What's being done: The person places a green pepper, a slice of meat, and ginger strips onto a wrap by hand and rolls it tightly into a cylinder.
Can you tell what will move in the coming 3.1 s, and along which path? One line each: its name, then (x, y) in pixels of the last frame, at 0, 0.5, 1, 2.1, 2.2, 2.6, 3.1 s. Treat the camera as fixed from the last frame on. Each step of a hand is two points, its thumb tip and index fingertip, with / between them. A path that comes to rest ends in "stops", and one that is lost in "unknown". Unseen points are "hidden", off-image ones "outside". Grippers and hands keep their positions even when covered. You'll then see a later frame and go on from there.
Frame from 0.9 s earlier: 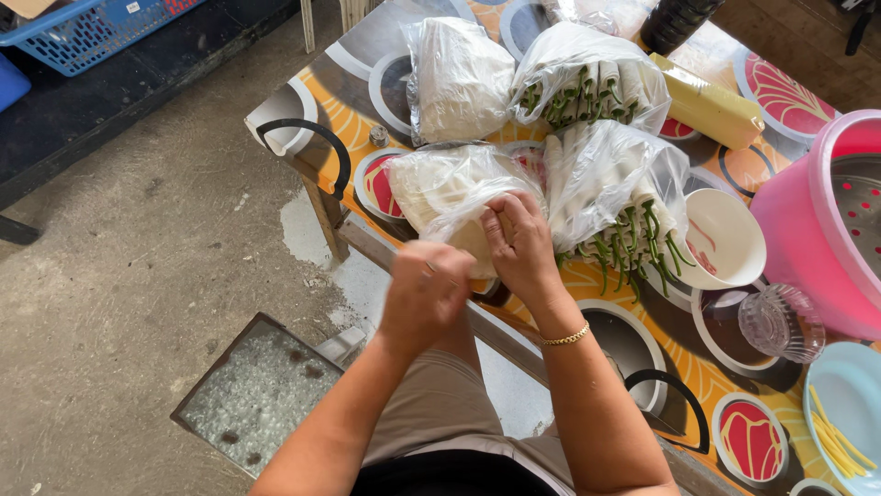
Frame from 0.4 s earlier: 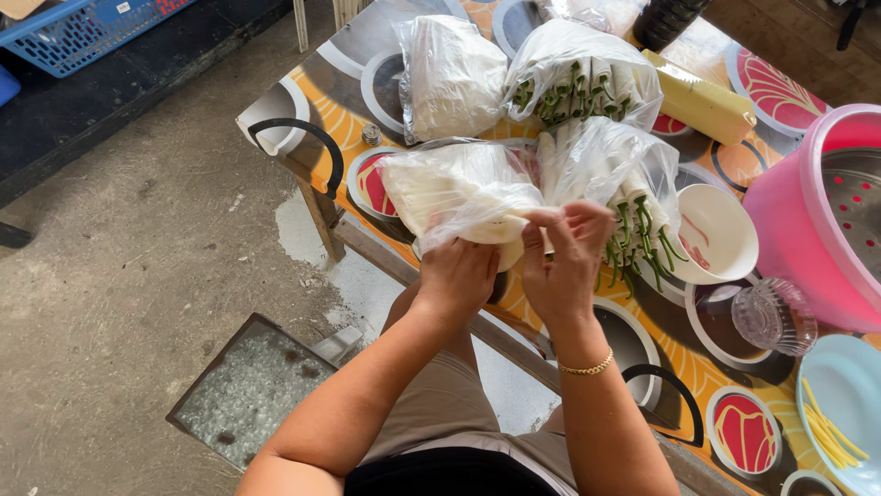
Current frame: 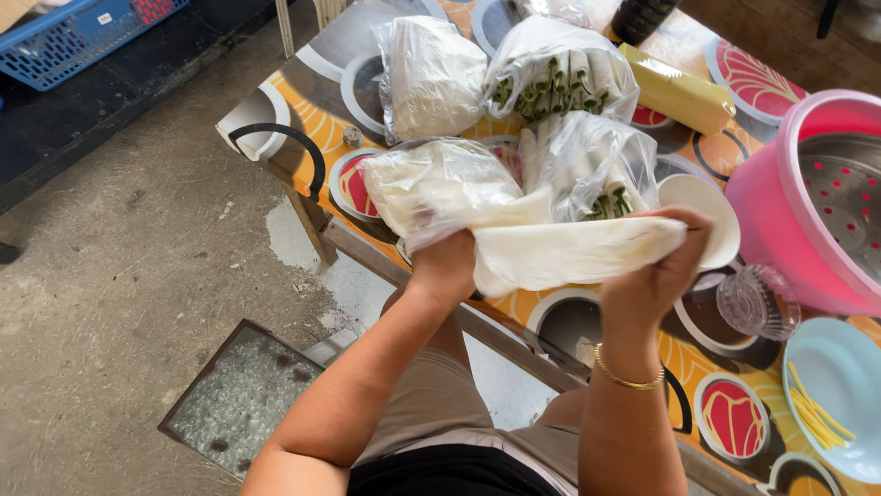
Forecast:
thin translucent wrapper: (585, 252) (643, 342) (621, 352) (595, 336) (595, 336) (562, 352) (550, 339)
folded cream wrapper: (502, 216) (477, 277) (469, 390) (702, 378) (709, 386) (646, 356) (591, 337)
left hand: (494, 238)/(488, 199) (497, 284)/(496, 267) (457, 462)/(495, 392) (569, 373)/(562, 364) (571, 371)/(566, 373) (540, 366)/(546, 363) (555, 344)/(557, 349)
right hand: (642, 225)/(641, 218) (688, 287)/(688, 279) (676, 327)/(662, 315) (705, 372)/(710, 360) (715, 375)/(722, 363) (658, 351)/(656, 336) (620, 328)/(627, 299)

